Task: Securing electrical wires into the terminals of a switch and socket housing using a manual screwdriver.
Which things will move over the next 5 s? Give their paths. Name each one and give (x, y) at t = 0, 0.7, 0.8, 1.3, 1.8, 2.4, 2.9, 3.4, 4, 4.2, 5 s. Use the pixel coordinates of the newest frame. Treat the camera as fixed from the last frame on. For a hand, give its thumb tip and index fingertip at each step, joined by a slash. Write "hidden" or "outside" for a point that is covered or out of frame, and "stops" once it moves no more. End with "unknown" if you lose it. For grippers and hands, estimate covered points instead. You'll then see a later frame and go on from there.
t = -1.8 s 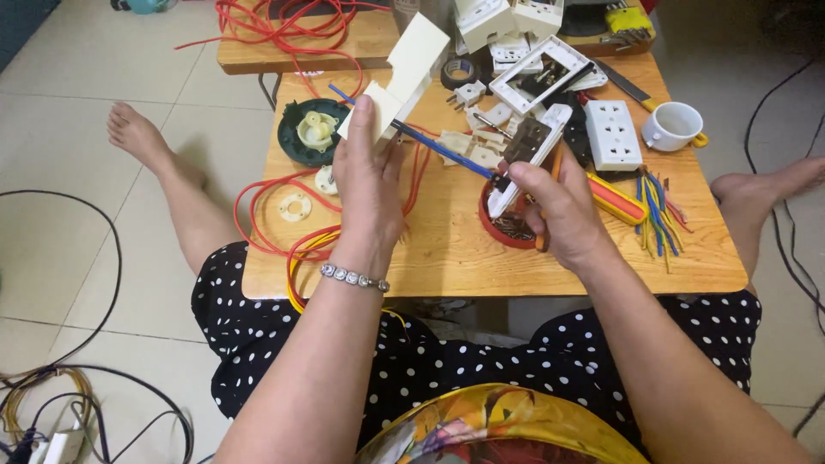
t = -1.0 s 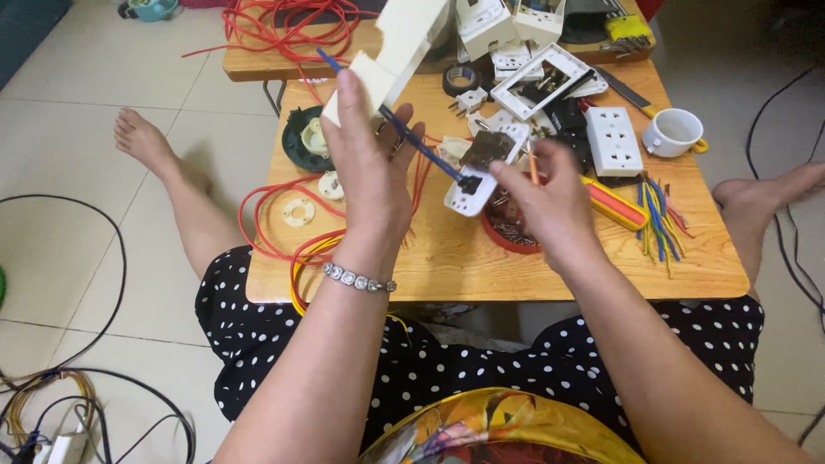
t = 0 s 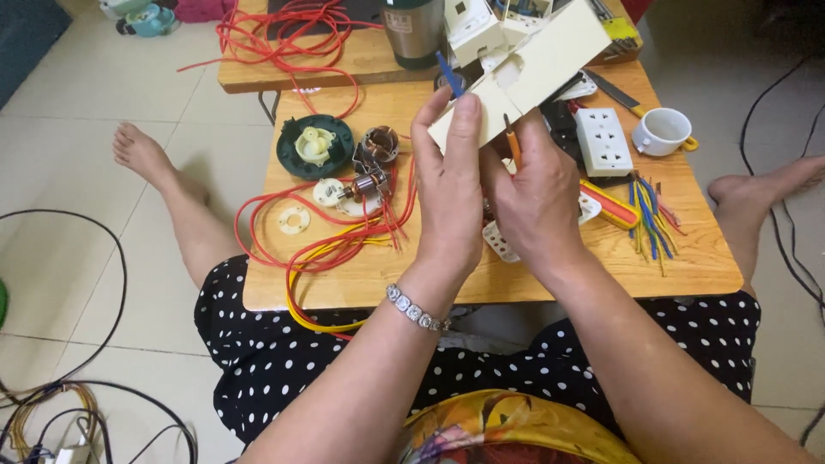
cream plastic socket box: (522, 75) (507, 87) (504, 82) (531, 93) (536, 96) (517, 109) (514, 108) (513, 94) (417, 111) (452, 108) (420, 78)
white switch and socket plate: (500, 240) (514, 258) (513, 256) (531, 250) (525, 248) (528, 257) (529, 261) (533, 278) (562, 282) (569, 292) (567, 301)
small orange screwdriver: (514, 147) (494, 146) (495, 144) (531, 148) (532, 151) (525, 150) (517, 151) (509, 151) (567, 140) (600, 162) (601, 162)
blue wire piece: (449, 75) (435, 85) (435, 85) (463, 96) (460, 99) (442, 100) (435, 101) (448, 106) (548, 178) (572, 181) (568, 175)
blue wire piece: (446, 75) (433, 85) (433, 85) (460, 95) (457, 99) (439, 100) (432, 101) (446, 106) (546, 178) (570, 181) (565, 175)
left hand: (476, 98)/(448, 87) (435, 109)/(469, 100) (424, 105)/(479, 97) (438, 94)/(480, 95) (461, 100)/(473, 95) (456, 114)/(466, 101) (450, 113)/(461, 109) (471, 122)/(454, 109) (367, 118)/(399, 136) (463, 126)/(405, 112) (403, 123)/(389, 52)
right hand: (474, 148)/(493, 143) (486, 151)/(496, 168) (484, 142)/(494, 161) (509, 146)/(509, 148) (513, 152)/(508, 156) (500, 153)/(490, 161) (492, 150)/(500, 169) (491, 154)/(493, 172) (536, 145)/(521, 136) (560, 142)/(542, 136) (550, 129)/(523, 126)

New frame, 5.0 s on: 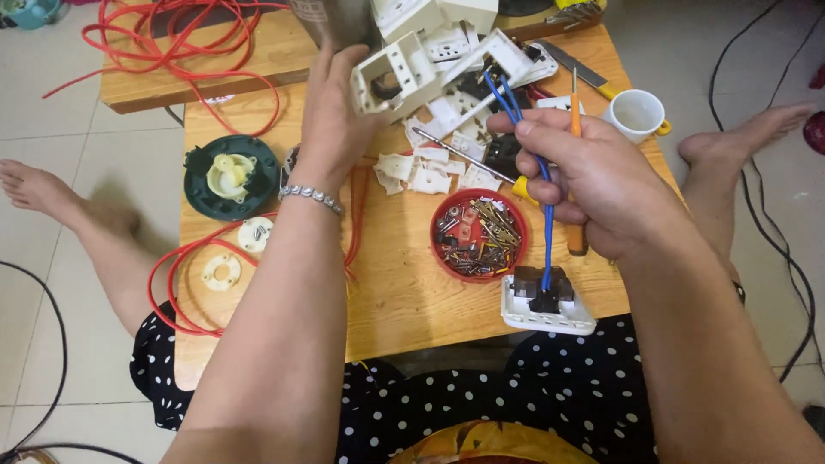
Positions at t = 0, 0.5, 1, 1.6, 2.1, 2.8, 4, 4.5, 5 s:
cream plastic socket box: (396, 77) (409, 94) stops
white switch and socket plate: (547, 302) (538, 295) (502, 243) (424, 215) (426, 199) (415, 198) (426, 178) (434, 180) (441, 182)
small orange screwdriver: (576, 161) (578, 150) (623, 162) (562, 190) (530, 211) (499, 222) (551, 223) (457, 220) (449, 218)
blue wire piece: (544, 174) (545, 169) (587, 155) (438, 114) (343, 113) (385, 98) (403, 99) (395, 106) (394, 112)
blue wire piece: (541, 174) (543, 169) (587, 158) (436, 114) (335, 116) (382, 98) (396, 102) (389, 109) (386, 113)
left hand: (382, 123)/(364, 52) (462, 169)/(454, 133) (505, 275)/(473, 201) (380, 192)/(426, 187) (394, 182)/(433, 184) (406, 204)/(359, 178) (421, 195)/(390, 170) (408, 196)/(402, 174) (415, 197)/(421, 185)
right hand: (524, 129)/(498, 126) (528, 122)/(501, 117) (622, 104)/(611, 104) (511, 165)/(506, 157) (479, 199)/(473, 190) (486, 251)/(489, 254) (542, 231)/(547, 189) (466, 236)/(458, 220) (463, 236)/(455, 222)

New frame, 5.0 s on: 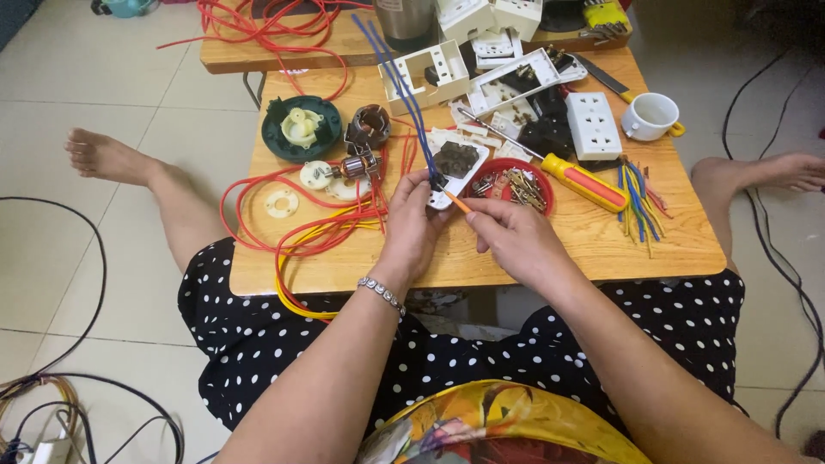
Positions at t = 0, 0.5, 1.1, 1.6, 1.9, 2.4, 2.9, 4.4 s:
small orange screwdriver: (460, 204) (473, 216) (474, 205) (468, 200) (470, 199) (478, 208) (474, 202) (471, 202)
blue wire piece: (407, 95) (407, 94) (420, 87) (420, 91) (426, 90) (424, 91) (428, 89) (427, 85)
blue wire piece: (400, 97) (397, 94) (412, 88) (411, 92) (419, 89) stops
right hand: (474, 222)/(465, 208) (478, 205)/(465, 204) (475, 197)/(478, 209) (475, 213)/(468, 201) (487, 209)/(470, 198) (481, 223)/(469, 199) (484, 221)/(473, 204) (480, 216)/(477, 206)

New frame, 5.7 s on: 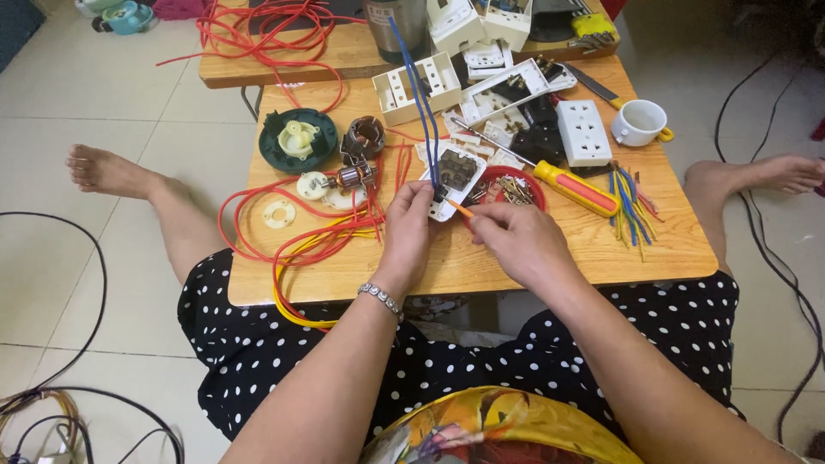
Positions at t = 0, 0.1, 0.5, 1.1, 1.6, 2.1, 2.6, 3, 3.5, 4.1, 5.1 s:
white switch and socket plate: (452, 178) (452, 178) (452, 177) (452, 179) (453, 178) (450, 177) (451, 177) (449, 179) (436, 185) (440, 190) (454, 182)
small orange screwdriver: (464, 211) (467, 215) (469, 213) (467, 212) (466, 212) (473, 217) (477, 215) (486, 180) (456, 167) (459, 151) (592, 142)
blue wire piece: (423, 101) (421, 101) (421, 101) (422, 103) (423, 100) (420, 96) (423, 99) (416, 104) (422, 100) (436, 93) (576, 87)
blue wire piece: (416, 102) (416, 102) (415, 101) (415, 103) (418, 102) (413, 100) (416, 101) (407, 107) (414, 103) (425, 102) (435, 117)
left hand: (426, 188)/(433, 188) (426, 188)/(433, 188) (426, 187)/(432, 187) (426, 188)/(434, 187) (425, 189)/(433, 189) (425, 189)/(432, 188) (425, 187)/(433, 187) (426, 190)/(433, 185) (441, 191)/(440, 187) (447, 195)/(445, 192) (444, 197)/(443, 191)
right hand: (474, 227)/(468, 216) (473, 238)/(470, 218) (475, 228)/(473, 210) (475, 228)/(470, 212) (473, 229)/(470, 216) (470, 236)/(465, 211) (480, 234)/(470, 204) (459, 201)/(466, 183) (442, 172)/(438, 160) (432, 170)/(442, 161) (553, 163)/(549, 151)

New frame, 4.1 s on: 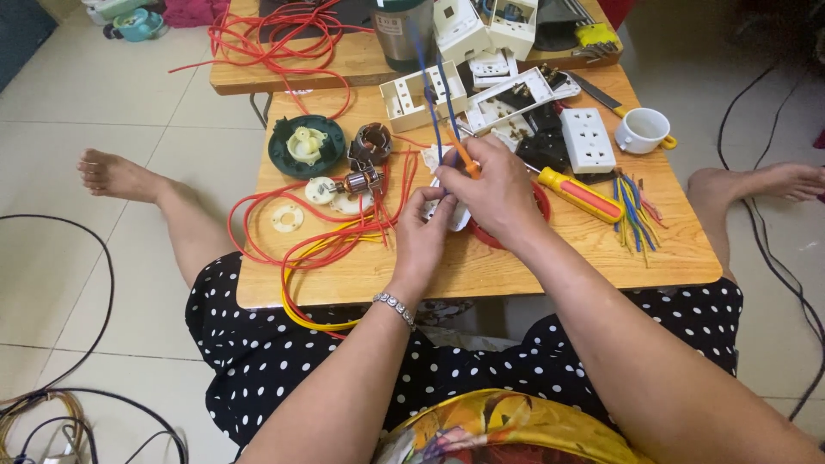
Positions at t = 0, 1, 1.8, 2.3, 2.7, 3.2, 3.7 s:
white switch and socket plate: (446, 196) (460, 188) stops
small orange screwdriver: (465, 157) (597, 150) (696, 166) (659, 163) (604, 164) (484, 214) (478, 219)
blue wire piece: (449, 103) (586, 100) (653, 237) (647, 225) (649, 246) stops
blue wire piece: (432, 110) (442, 124) (439, 122) (440, 124) (438, 123) (421, 125) (414, 126)
left hand: (453, 201)/(451, 197) (450, 202)/(449, 197) (451, 199)/(452, 196) (451, 201)/(451, 198) (440, 197)/(451, 193) stops
right hand: (438, 176)/(449, 167) (558, 170)/(554, 158) (676, 197)/(665, 183) (640, 187)/(649, 149) (596, 178)/(593, 169) (504, 231)/(494, 219) (500, 230)/(489, 221)

